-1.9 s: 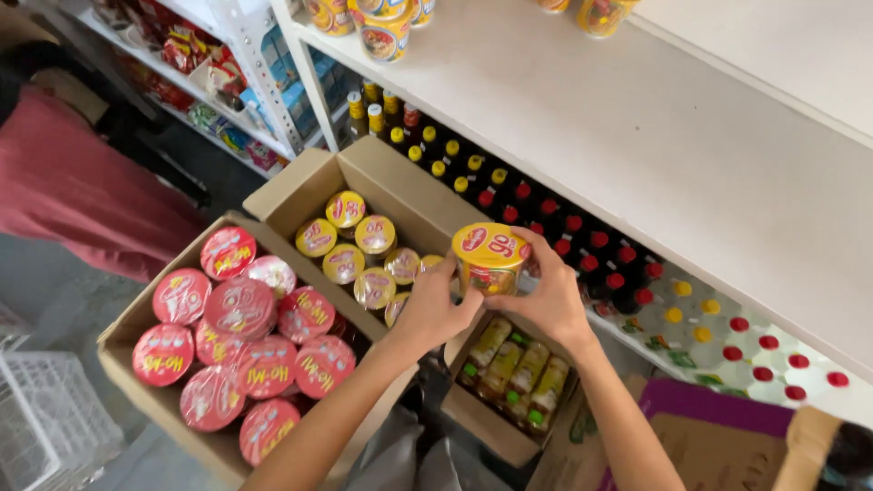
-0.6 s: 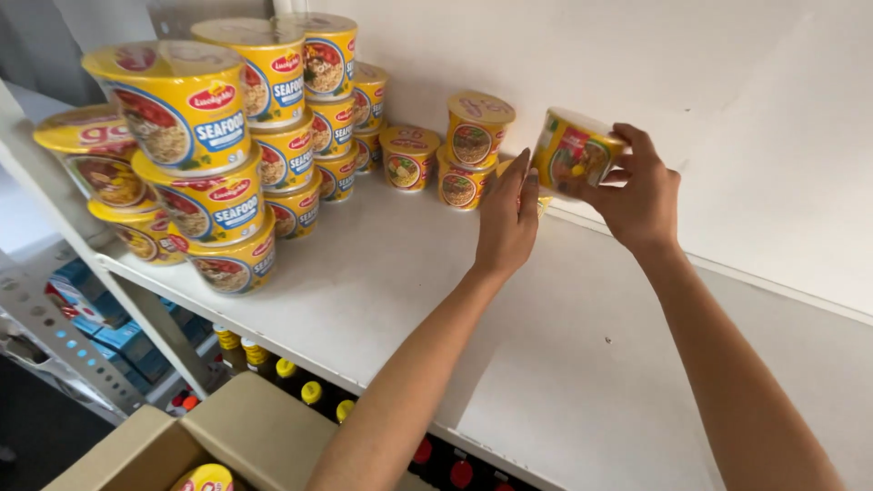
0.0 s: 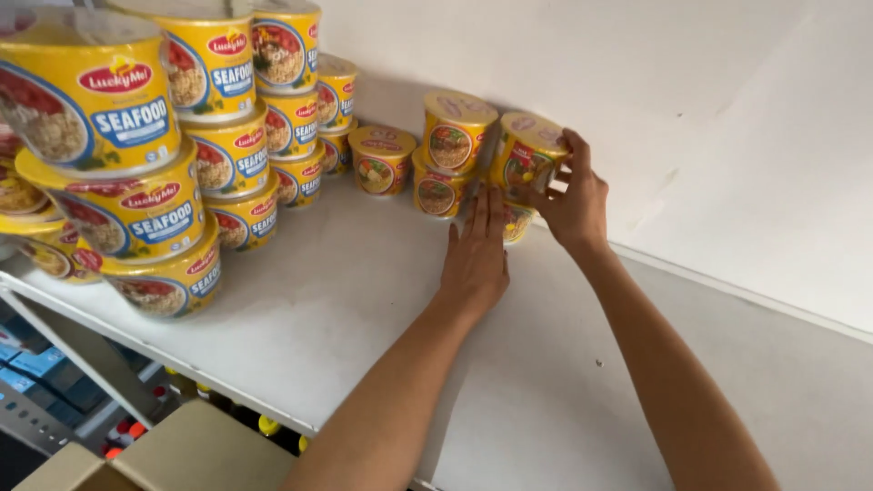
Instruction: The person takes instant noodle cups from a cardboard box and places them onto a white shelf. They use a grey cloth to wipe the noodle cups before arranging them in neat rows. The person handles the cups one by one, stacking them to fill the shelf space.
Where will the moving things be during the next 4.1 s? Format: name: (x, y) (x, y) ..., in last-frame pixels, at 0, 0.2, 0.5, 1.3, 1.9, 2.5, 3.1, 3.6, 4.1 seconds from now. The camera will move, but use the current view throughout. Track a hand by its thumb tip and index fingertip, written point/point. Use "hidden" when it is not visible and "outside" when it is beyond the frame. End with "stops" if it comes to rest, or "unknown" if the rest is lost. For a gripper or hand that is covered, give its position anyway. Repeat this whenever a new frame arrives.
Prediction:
yellow noodle cup with dark red and green label: (529, 153) (528, 158) (530, 157) (541, 155) (538, 159) (546, 169) stops
left hand: (500, 255)/(492, 192) (498, 256)/(493, 193) (496, 255)/(493, 193) (501, 258)/(500, 192) (496, 264)/(493, 201) (499, 282)/(485, 239) outside outside outside
right hand: (525, 190)/(564, 135) (512, 200)/(577, 135) (516, 191)/(556, 160) (523, 193)/(556, 180) (523, 202)/(553, 190) (509, 292)/(576, 232) outside outside outside

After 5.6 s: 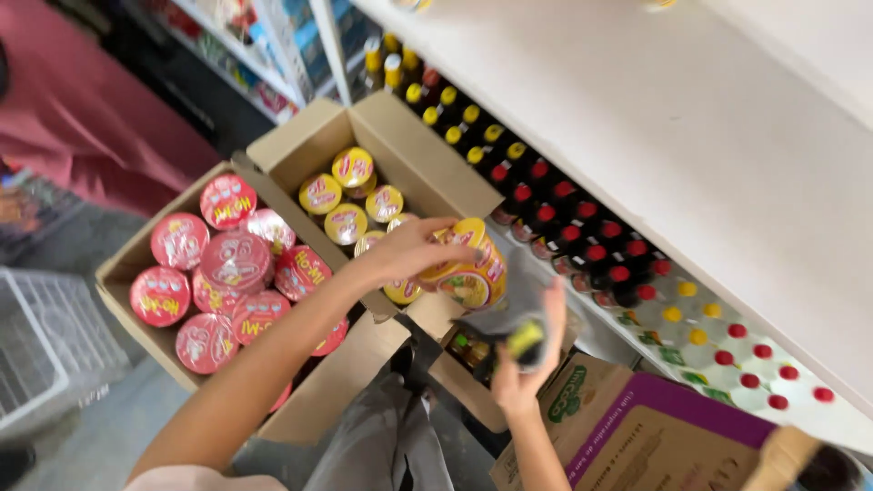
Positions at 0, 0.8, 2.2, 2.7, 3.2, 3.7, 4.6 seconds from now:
yellow noodle cup with pale noodle picture: (467, 265) outside outside outside (473, 469) (442, 418) (383, 304)
grey cloth with black trim: (522, 342) (585, 385) (548, 423) (504, 431) (491, 391) (473, 349) (452, 291)
left hand: (472, 255)/(462, 232) (549, 459)/(564, 321) (508, 469)/(495, 373) (527, 485)/(491, 361) (488, 439)/(455, 343) (457, 404)/(435, 329) (407, 332)/(374, 270)
right hand: (504, 335)/(552, 288) (569, 377)/(558, 342) (532, 429)/(538, 387) (529, 396)/(495, 359) (527, 390)/(497, 364) (463, 359)/(493, 309) (451, 321)/(447, 274)

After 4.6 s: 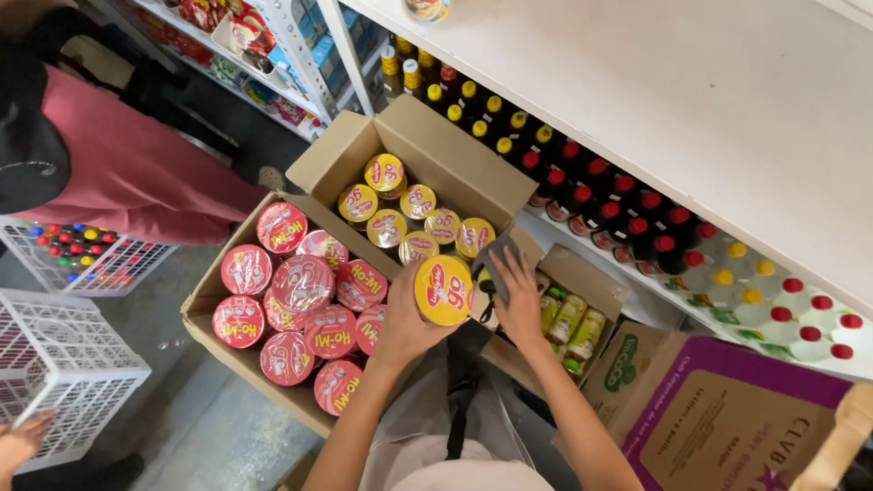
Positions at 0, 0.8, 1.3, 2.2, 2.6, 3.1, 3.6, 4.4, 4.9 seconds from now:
yellow noodle cup with pale noodle picture: (443, 291) (463, 283) (560, 347) (492, 338) (573, 211) outside outside outside outside
grey cloth with black trim: (496, 269) (479, 259) stops
left hand: (462, 313)/(424, 259) (454, 288)/(449, 257) (498, 336)/(525, 294) (471, 354)/(477, 308) (541, 239)/(534, 184) (610, 12)/outside outside outside outside
right hand: (499, 297)/(491, 253) (471, 341)/(512, 254) (518, 376)/(608, 312) (498, 368)/(550, 309) (577, 246)/(626, 192) (640, 13)/outside outside outside outside

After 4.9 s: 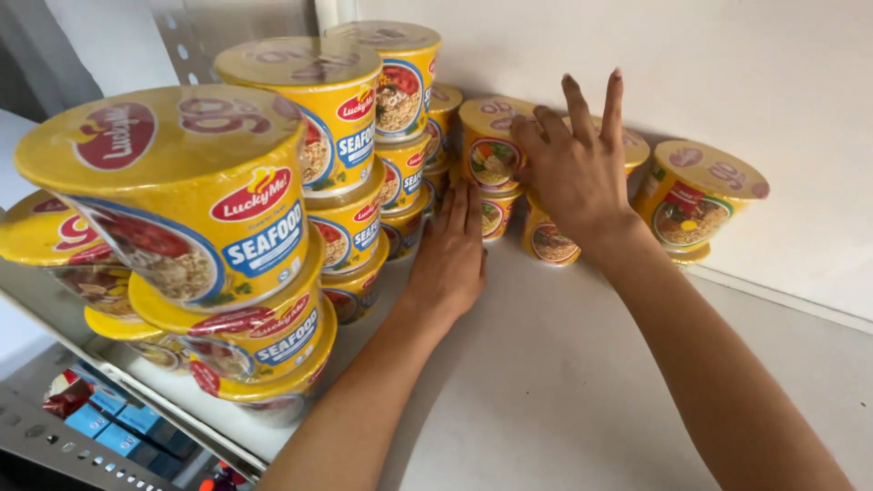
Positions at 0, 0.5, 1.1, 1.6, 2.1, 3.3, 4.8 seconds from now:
left hand: (476, 244)/(469, 179) (480, 246)/(472, 179) (488, 250)/(481, 187) (469, 367)/(468, 319) outside outside unknown
right hand: (516, 175)/(519, 125) (547, 152)/(524, 113) (521, 165)/(535, 81) (530, 378)/(564, 268) outside outside unknown

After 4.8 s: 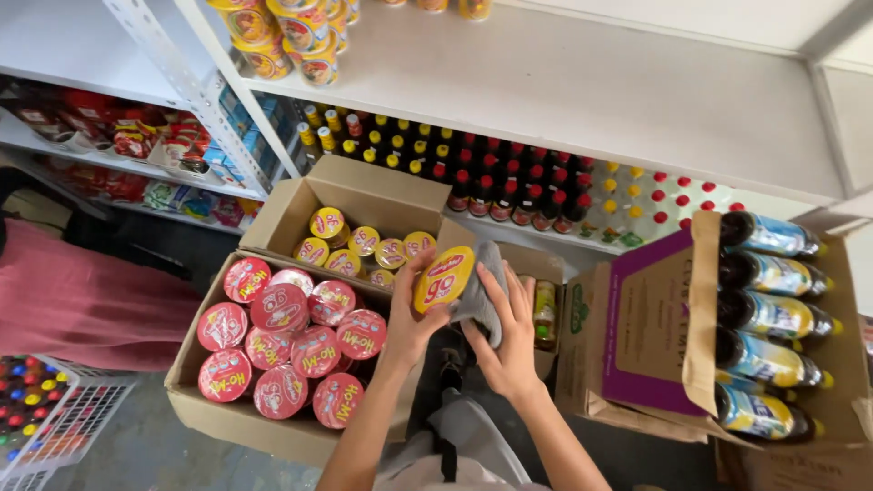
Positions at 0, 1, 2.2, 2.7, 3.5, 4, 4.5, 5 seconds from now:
yellow noodle cup with red-brown noodle picture: (445, 280) (494, 321) (464, 314) (455, 323) (404, 289) (394, 291) (405, 292) (449, 293)
grey cloth with black trim: (484, 291) (534, 336) (497, 359) (463, 297) (450, 267) (434, 262) (434, 254) (434, 254)
left hand: (450, 311)/(429, 253) (473, 328)/(465, 307) (487, 349)/(453, 295) (475, 347)/(451, 294) (432, 305)/(391, 273) (416, 304)/(382, 283) (403, 306)/(397, 290) (417, 322)/(412, 283)
right hand: (467, 325)/(482, 269) (528, 331)/(535, 297) (520, 327)/(498, 318) (451, 319)/(463, 277) (452, 288)/(446, 252) (425, 296)/(427, 253) (418, 318)/(421, 274) (444, 324)/(464, 278)

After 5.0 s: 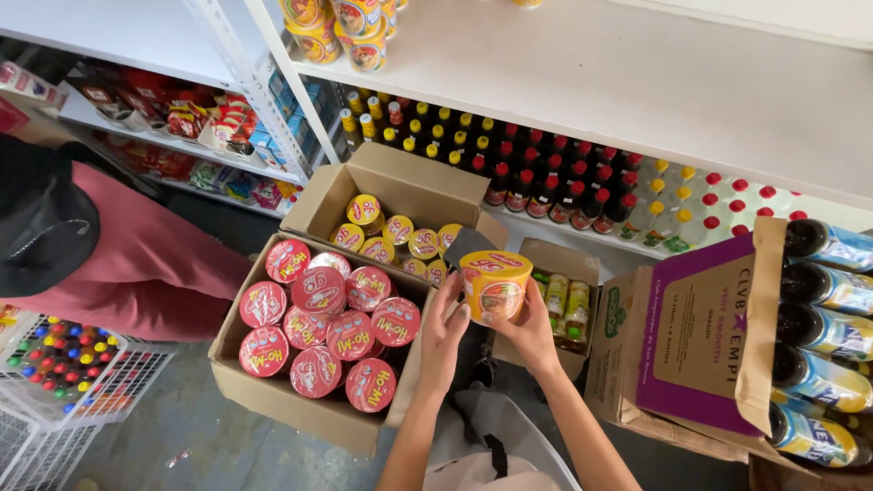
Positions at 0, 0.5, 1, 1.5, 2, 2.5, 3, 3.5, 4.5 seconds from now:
yellow noodle cup with red-brown noodle picture: (494, 285) (489, 292) (490, 240) (518, 72) outside outside outside stops
left hand: (461, 311)/(456, 272) (476, 309)/(456, 277) (474, 255)/(459, 232) (505, 98)/(486, 64) (485, 6)/outside (434, 11)/outside (449, 11)/outside (454, 0)/outside outside
right hand: (485, 316)/(507, 271) (493, 318)/(521, 260) (495, 262)/(513, 206) (522, 93)/(540, 48) outside outside outside stops

